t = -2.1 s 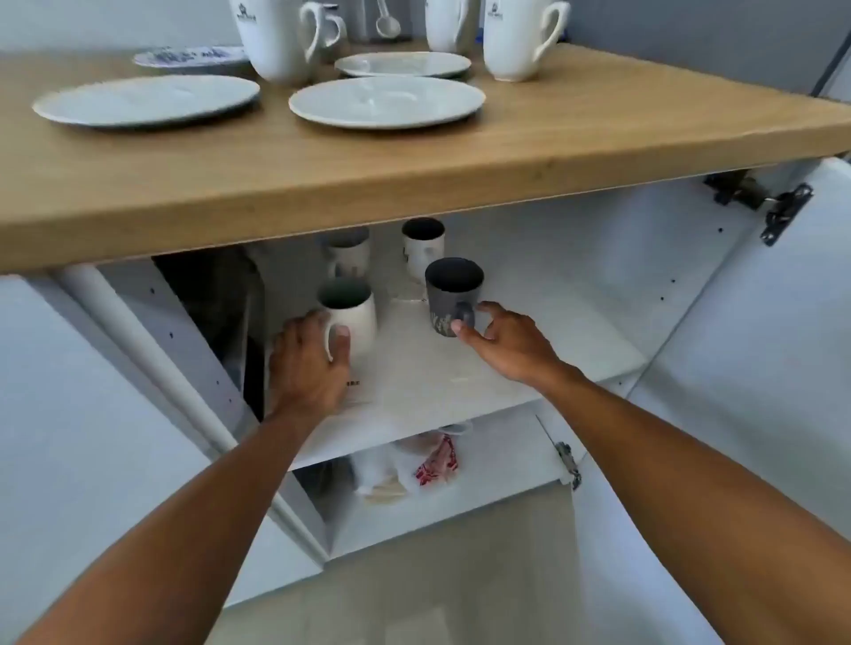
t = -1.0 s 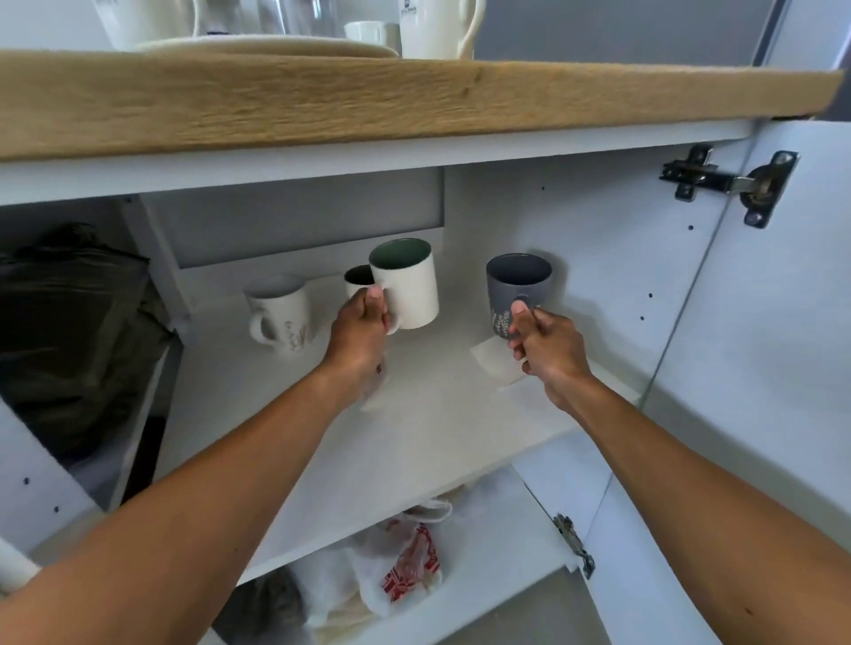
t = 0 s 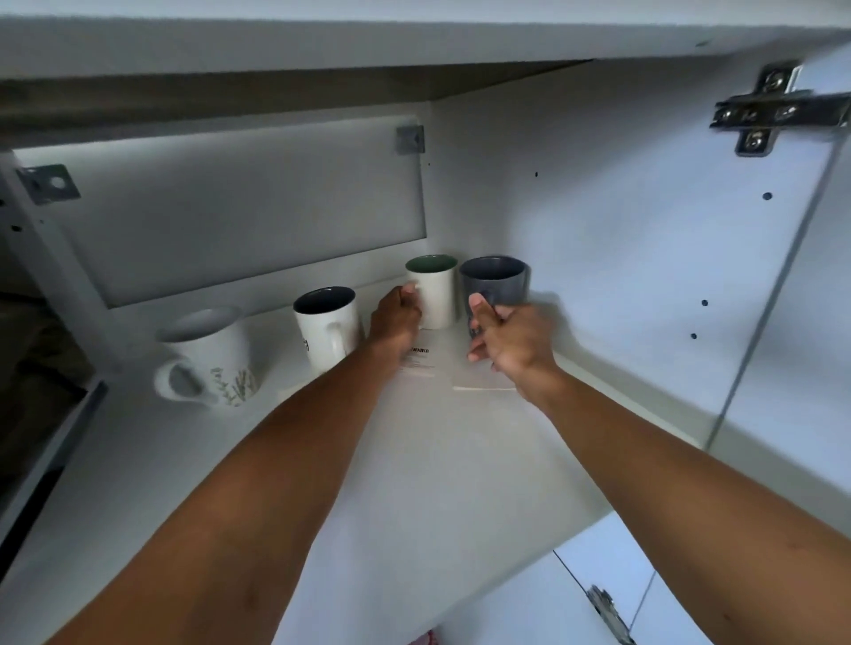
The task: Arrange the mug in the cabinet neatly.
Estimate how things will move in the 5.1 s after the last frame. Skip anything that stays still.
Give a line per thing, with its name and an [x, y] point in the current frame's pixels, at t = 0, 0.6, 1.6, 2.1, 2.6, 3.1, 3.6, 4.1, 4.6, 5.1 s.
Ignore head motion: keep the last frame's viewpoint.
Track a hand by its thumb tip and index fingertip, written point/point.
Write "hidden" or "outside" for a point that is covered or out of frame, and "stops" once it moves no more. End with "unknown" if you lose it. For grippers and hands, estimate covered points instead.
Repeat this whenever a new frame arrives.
white mug with plant print: [210, 358] [210, 358] [210, 358] [203, 356] [204, 346] [365, 327] [509, 338] [522, 331] stops
white mug with dark interior: [328, 326] [328, 326] [328, 326] [326, 328] [344, 316] [537, 351] [604, 363] [596, 359] stops
left hand: [410, 286]/[419, 296] [408, 304]/[409, 301] [258, 422]/[226, 366] [157, 377]/[155, 380] [179, 352]/[190, 360] [322, 338]/[331, 356] [475, 342]/[484, 356] [493, 342]/[502, 348] [486, 352]/[475, 345] [456, 421]/[423, 346]
right hand: [477, 293]/[475, 330] [465, 346]/[484, 341] [371, 413]/[395, 343] [316, 344]/[338, 369] [351, 343]/[350, 375] [551, 393]/[548, 445] [611, 401]/[603, 446] [589, 386]/[584, 433] [550, 403]/[578, 434] [561, 460]/[614, 399]

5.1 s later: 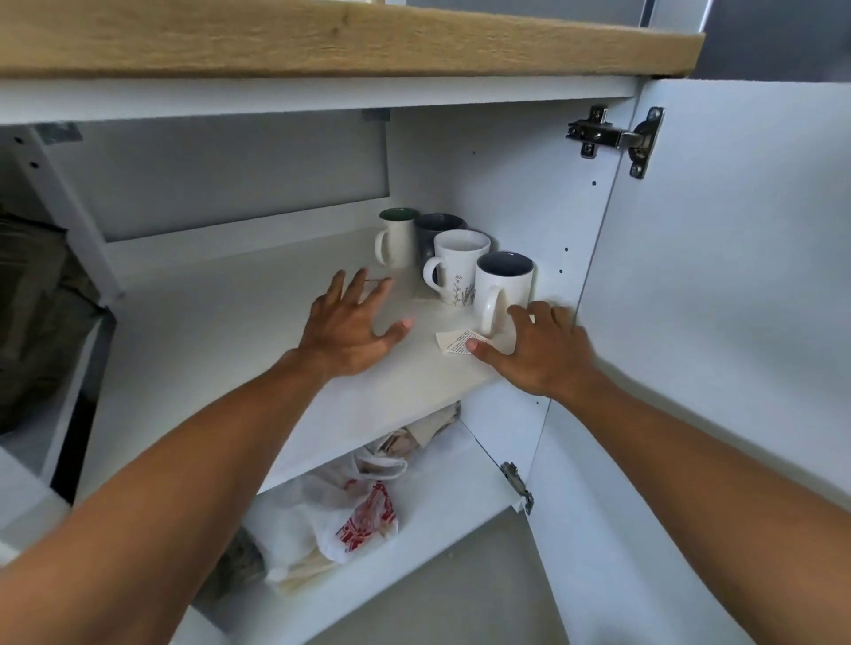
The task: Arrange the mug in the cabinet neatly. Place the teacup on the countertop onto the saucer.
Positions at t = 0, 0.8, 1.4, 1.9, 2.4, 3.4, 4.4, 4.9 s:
plain white saucer: hidden outside outside outside outside [188, 7] [199, 31] [199, 31]
left hand: [408, 321]/[388, 275] [319, 242]/[299, 198] unknown
right hand: [471, 343]/[512, 314] [659, 174]/[667, 141] unknown

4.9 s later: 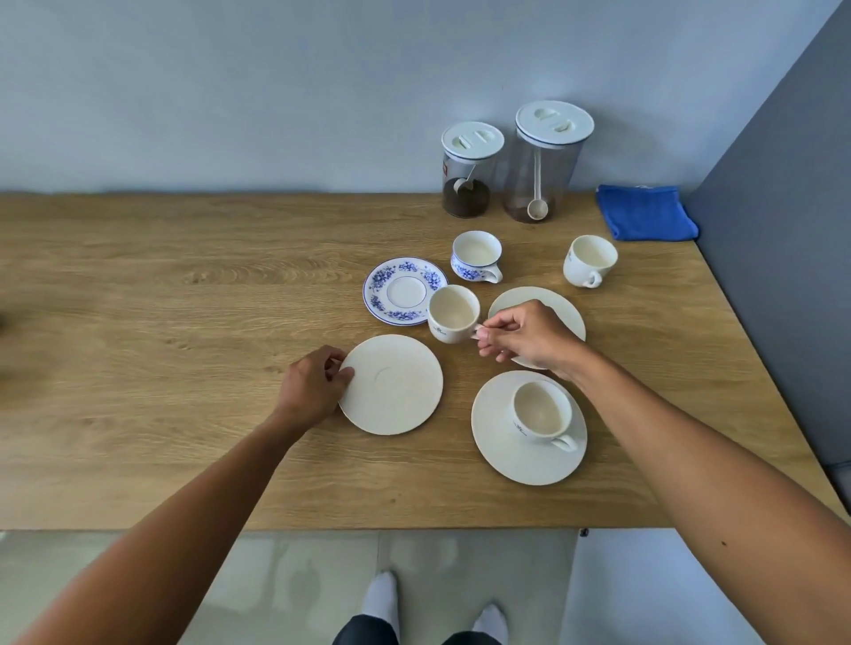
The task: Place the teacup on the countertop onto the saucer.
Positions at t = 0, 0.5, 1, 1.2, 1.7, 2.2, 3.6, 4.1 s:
white teacup with logo: [453, 313] [386, 366] stops
blue floral teacup: [476, 255] [476, 255] [476, 255] [476, 255] [475, 252] [463, 242] [403, 278] [403, 278]
left hand: [348, 371]/[346, 361] [349, 369]/[347, 363] [344, 364]/[343, 361] [341, 328]/[339, 324] [372, 294]/[367, 290] [374, 296]/[367, 291] [366, 269]/[364, 270] [499, 287]/[492, 281]
right hand: [477, 335]/[479, 336] [419, 378]/[421, 382] [411, 387]/[420, 386] [428, 346]/[435, 340] [486, 267]/[492, 281] [477, 263]/[472, 266] [450, 287]/[464, 275] [590, 271]/[602, 275]

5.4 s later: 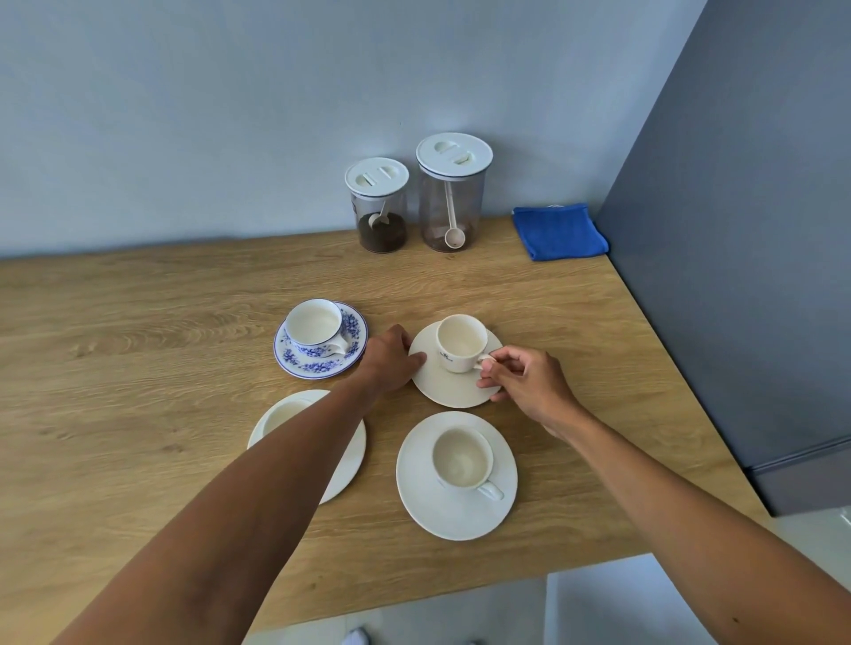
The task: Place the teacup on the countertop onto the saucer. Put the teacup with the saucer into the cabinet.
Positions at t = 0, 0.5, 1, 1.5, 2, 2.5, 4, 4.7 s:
white teacup with logo: [463, 460] [463, 460] [463, 460] [463, 460] [461, 461] [479, 448] outside [486, 624]
plain white saucer: [456, 476] [456, 476] [456, 476] [456, 476] [459, 476] [471, 466] outside [480, 632]
left hand: [422, 353]/[408, 345] [420, 359]/[409, 349] [412, 386]/[406, 362] [419, 459]/[413, 413] [428, 488]/[410, 423] [442, 472]/[425, 413] outside [452, 626]/[451, 564]
right hand: [484, 363]/[483, 367] [479, 371]/[484, 354] [495, 412]/[504, 367] [495, 474]/[495, 417] [484, 502]/[496, 420] [499, 493]/[510, 414] outside outside/[526, 591]

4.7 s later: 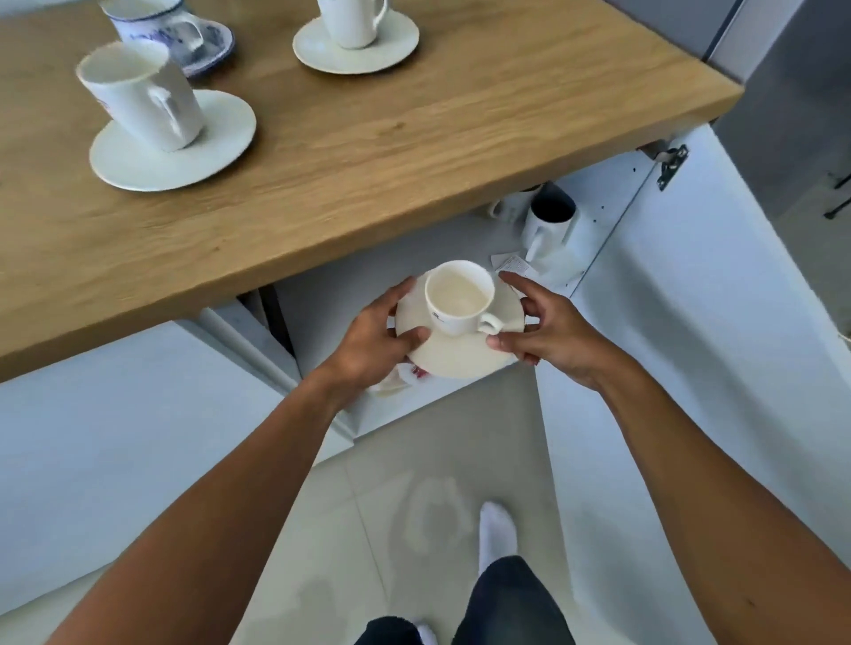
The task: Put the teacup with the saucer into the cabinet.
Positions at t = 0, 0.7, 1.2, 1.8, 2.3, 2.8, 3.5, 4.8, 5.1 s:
white teacup with logo: [460, 297] [427, 239] [408, 194] [401, 180] [403, 180] [408, 190] stops
plain white saucer: [460, 326] [429, 264] [410, 219] [404, 205] [406, 204] [411, 211] stops
left hand: [427, 328]/[412, 278] [407, 258]/[399, 225] [395, 212]/[378, 186] [391, 197]/[372, 175] [402, 195]/[378, 180] [389, 220]/[364, 195] [420, 314]/[389, 271] [125, 150]/[76, 99] [90, 123]/[35, 89]
right hand: [490, 343]/[500, 274] [446, 263]/[452, 229] [425, 210]/[436, 187] [419, 193]/[427, 180] [423, 187]/[432, 186] [419, 216]/[428, 189] [473, 314]/[481, 259] [371, 151]/[385, 49] [265, 121]/[281, 52]

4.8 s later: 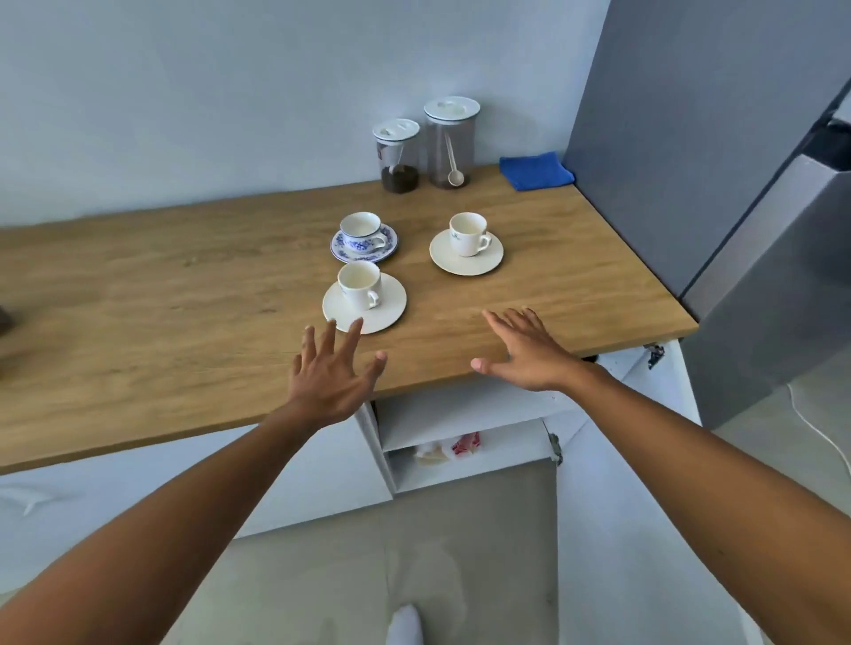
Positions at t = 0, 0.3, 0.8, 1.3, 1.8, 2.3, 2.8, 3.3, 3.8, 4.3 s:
white teacup with logo: [359, 283] [359, 283] [359, 283] [371, 276] [436, 292] [512, 402] [516, 472] [477, 405] [468, 365] [445, 341]
plain white saucer: [364, 303] [364, 303] [365, 301] [374, 294] [435, 313] [506, 425] [512, 491] [476, 420] [468, 378] [446, 354]
left hand: [382, 353]/[357, 317] [347, 313]/[321, 287] [349, 316]/[325, 293] [356, 305]/[337, 278] [410, 321]/[399, 286] [484, 441]/[464, 386] [494, 504]/[477, 451] [463, 427]/[448, 395] [458, 386]/[446, 361] [436, 358]/[423, 335]
right hand: [473, 361]/[486, 307] [421, 319]/[431, 277] [391, 303]/[395, 270] [394, 312]/[402, 271] [453, 336]/[469, 284] [533, 464]/[551, 388] [536, 529]/[550, 453] [493, 437]/[501, 393] [483, 388]/[485, 366] [459, 367]/[461, 339]

